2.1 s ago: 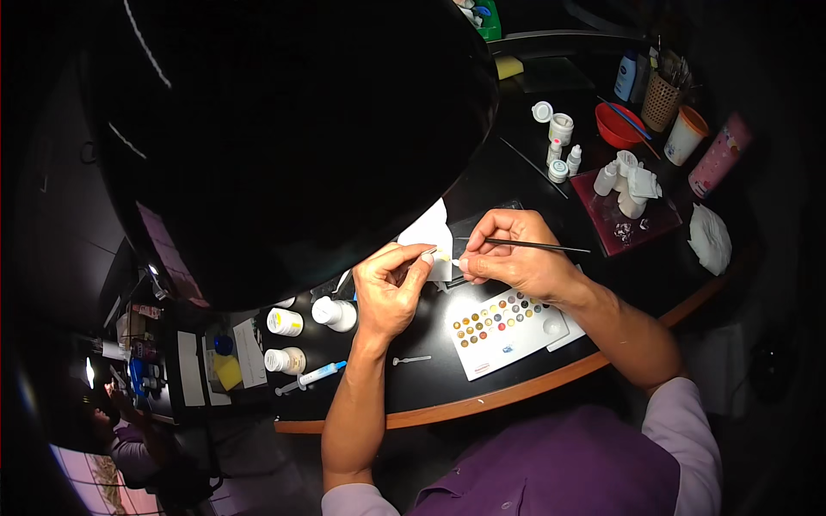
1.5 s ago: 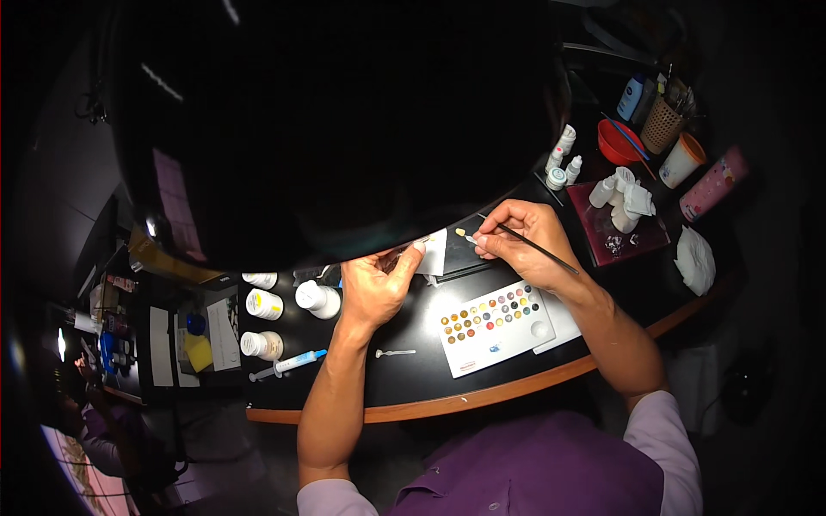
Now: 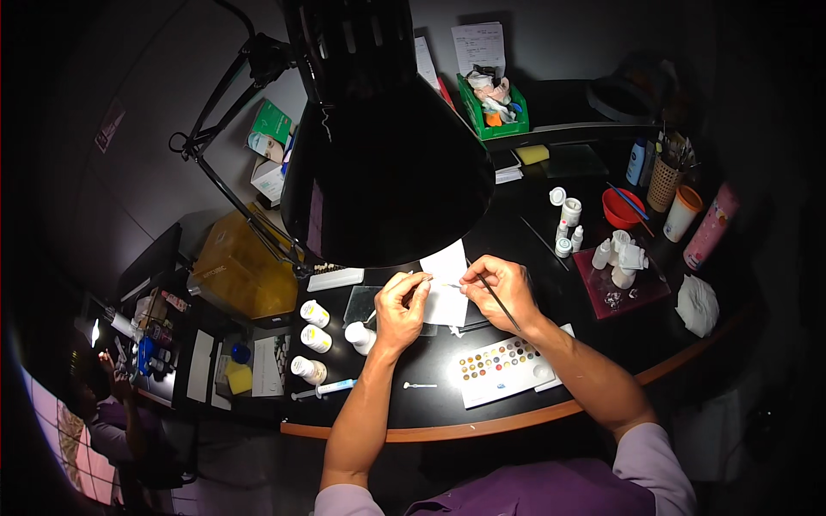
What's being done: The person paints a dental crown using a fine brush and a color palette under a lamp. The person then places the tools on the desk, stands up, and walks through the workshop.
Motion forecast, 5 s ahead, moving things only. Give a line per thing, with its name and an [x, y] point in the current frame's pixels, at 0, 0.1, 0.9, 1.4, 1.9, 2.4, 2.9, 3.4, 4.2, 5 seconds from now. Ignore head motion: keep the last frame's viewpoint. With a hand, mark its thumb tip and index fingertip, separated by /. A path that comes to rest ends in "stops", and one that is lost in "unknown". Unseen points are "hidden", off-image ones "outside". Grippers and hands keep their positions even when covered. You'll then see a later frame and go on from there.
fine black paintbrush: [497, 301] [498, 297] [587, 279] [331, 21] [388, 6] [389, 18] [393, 20] [400, 18] [535, 269] [543, 287]
dental crown on a holder stick: [431, 280] [431, 281] [420, 277] [419, 274] [418, 275] [417, 275] [418, 274] [417, 275] [412, 278] [420, 280]
tooth shade guide tab: [450, 285] [455, 286] hidden hidden hidden [451, 292] [451, 292] [451, 292] hidden [506, 262]
left hand: [424, 280]/[428, 274] [424, 281]/[427, 276] [437, 283]/[437, 282] [437, 284]/[436, 281] [438, 283]/[436, 282] [437, 280]/[436, 280] [436, 281]/[436, 281] [435, 279]/[436, 281] [442, 286]/[440, 284] [421, 281]/[416, 266]
right hand: [462, 283]/[464, 278] [466, 283]/[468, 279] [578, 190]/[535, 183] [223, 27]/outside [282, 5]/outside [277, 30]/outside [277, 37]/outside [284, 31]/outside [507, 243]/[509, 247] [509, 262]/[516, 263]

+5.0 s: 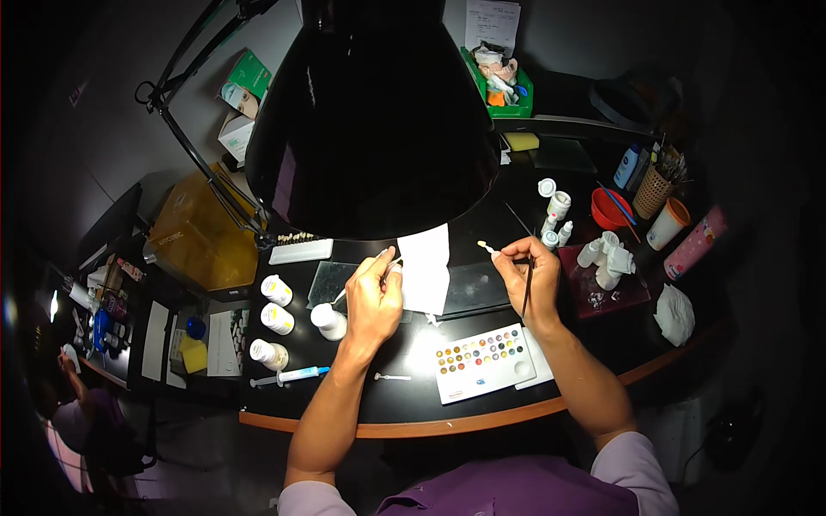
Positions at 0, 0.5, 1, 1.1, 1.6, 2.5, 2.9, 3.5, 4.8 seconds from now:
fine black paintbrush: [528, 280] [505, 299] [504, 301] [503, 302] [504, 304] [513, 314] [513, 314] [524, 290] [517, 323]
dental crown on a holder stick: [396, 261] [418, 273] [423, 274] [423, 275] [420, 281] [444, 335] [445, 335] [433, 322] [434, 314]
tooth shade guide tab: [489, 249] [445, 281] [443, 283] [443, 284] [448, 294] [457, 330] [456, 330] [479, 287] [477, 287]
left hand: [398, 261]/[393, 244] [414, 272]/[412, 252] [419, 276]/[422, 255] [421, 276]/[423, 255] [415, 283]/[422, 260] [426, 336]/[451, 310] [425, 335]/[448, 314] [417, 323]/[436, 302] [414, 311]/[428, 295]
right hand: [494, 249]/[501, 252] [457, 282]/[466, 280] [454, 285]/[461, 282] [452, 284]/[461, 283] [456, 292]/[464, 290] [469, 325]/[480, 317] [468, 325]/[478, 318] [487, 285]/[495, 283] [486, 337]/[480, 336]

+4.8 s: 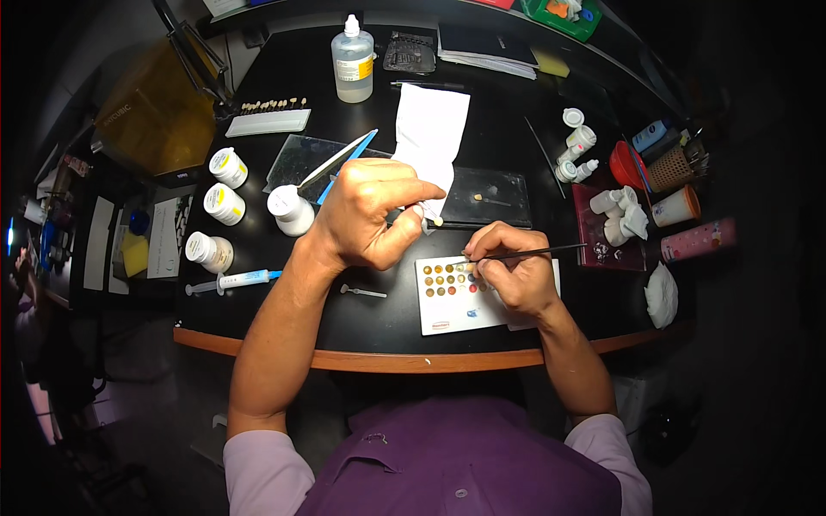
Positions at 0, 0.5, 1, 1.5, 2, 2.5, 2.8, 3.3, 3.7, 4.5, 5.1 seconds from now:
fine black paintbrush: [524, 253] [514, 254] [513, 255] [515, 254] [517, 251] [551, 258] [543, 286] [540, 309] stops
dental crown on a holder stick: [435, 219] [433, 221] [433, 222] [432, 221] [433, 222] [445, 228] [456, 245] [460, 257] stops
left hand: [410, 211]/[431, 194] [409, 212]/[432, 194] [408, 211]/[431, 193] [407, 211]/[431, 194] [407, 212]/[431, 195] [423, 224]/[450, 199] [437, 239]/[462, 218] [440, 250]/[463, 235] [438, 248]/[464, 237] [440, 248]/[472, 237] [441, 249]/[473, 237]
right hand: [484, 261]/[477, 258] [478, 259]/[473, 262] [477, 261]/[471, 264] [474, 262]/[472, 262] [478, 259]/[474, 259] [517, 246]/[514, 243] [496, 265]/[511, 264] [490, 277]/[510, 283] stops

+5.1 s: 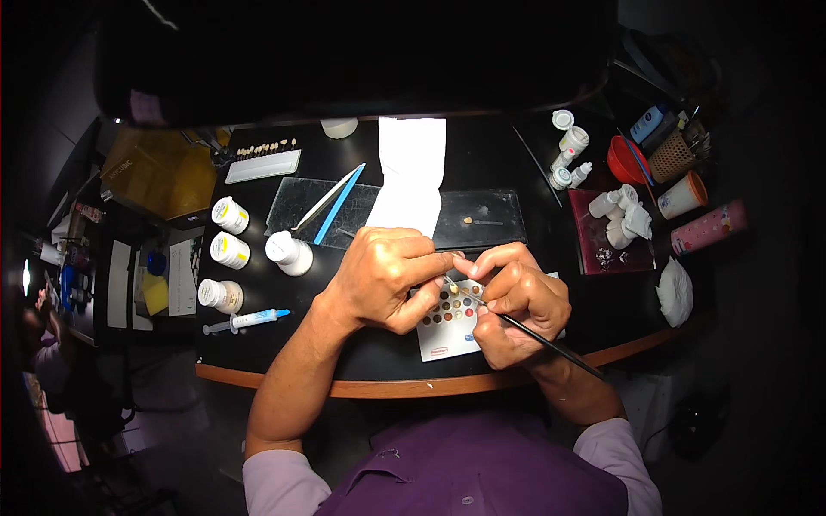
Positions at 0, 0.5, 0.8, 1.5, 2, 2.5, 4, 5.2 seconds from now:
fine black paintbrush: [530, 334] [532, 334] [532, 333] [532, 334] [531, 333] [532, 333] [506, 302] [505, 301]
dental crown on a holder stick: [453, 286] [453, 287] [453, 286] [452, 286] [451, 288] [451, 287] [434, 259] [434, 260]
left hand: [431, 278]/[461, 264] [432, 279]/[463, 264] [430, 278]/[463, 264] [429, 280]/[452, 264] [431, 281]/[456, 264] [431, 280]/[456, 265] [410, 256]/[430, 232] [408, 256]/[433, 230]
right hand: [481, 304]/[499, 309] [483, 304]/[500, 310] [482, 303]/[500, 308] [484, 304]/[497, 308] [481, 305]/[497, 310] [481, 305]/[496, 310] [463, 299]/[471, 294] [462, 299]/[471, 295]

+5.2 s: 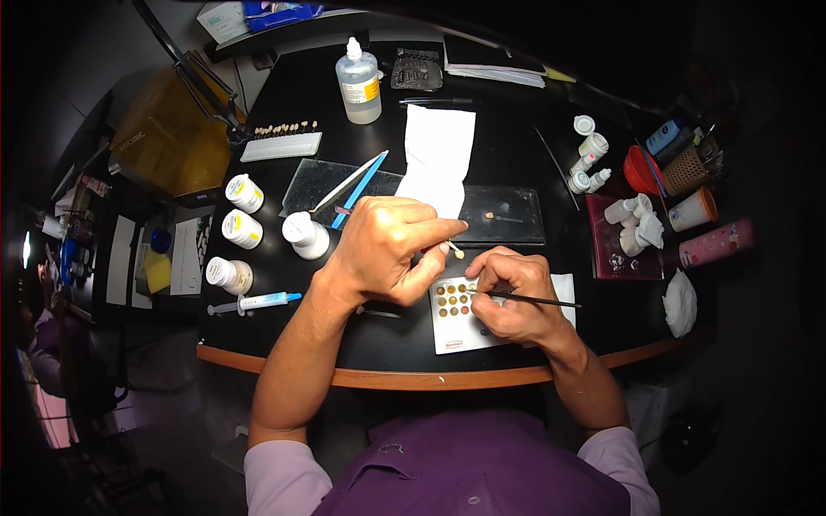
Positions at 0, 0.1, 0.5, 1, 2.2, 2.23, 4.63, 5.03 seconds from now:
fine black paintbrush: [521, 298] [521, 298] [521, 298] [553, 301] [547, 345] [546, 345] hidden hidden
dental crown on a holder stick: [457, 252] [457, 252] [458, 252] [460, 257] [475, 282] stops
left hand: [431, 246]/[458, 221] [432, 247]/[456, 223] [431, 246]/[458, 220] [438, 253]/[460, 230] [453, 272]/[466, 257] stops
right hand: [479, 293]/[488, 290] [479, 292]/[488, 290] [479, 292]/[488, 290] [501, 280]/[507, 276] [496, 302]/[518, 309] [496, 302]/[518, 309] unknown

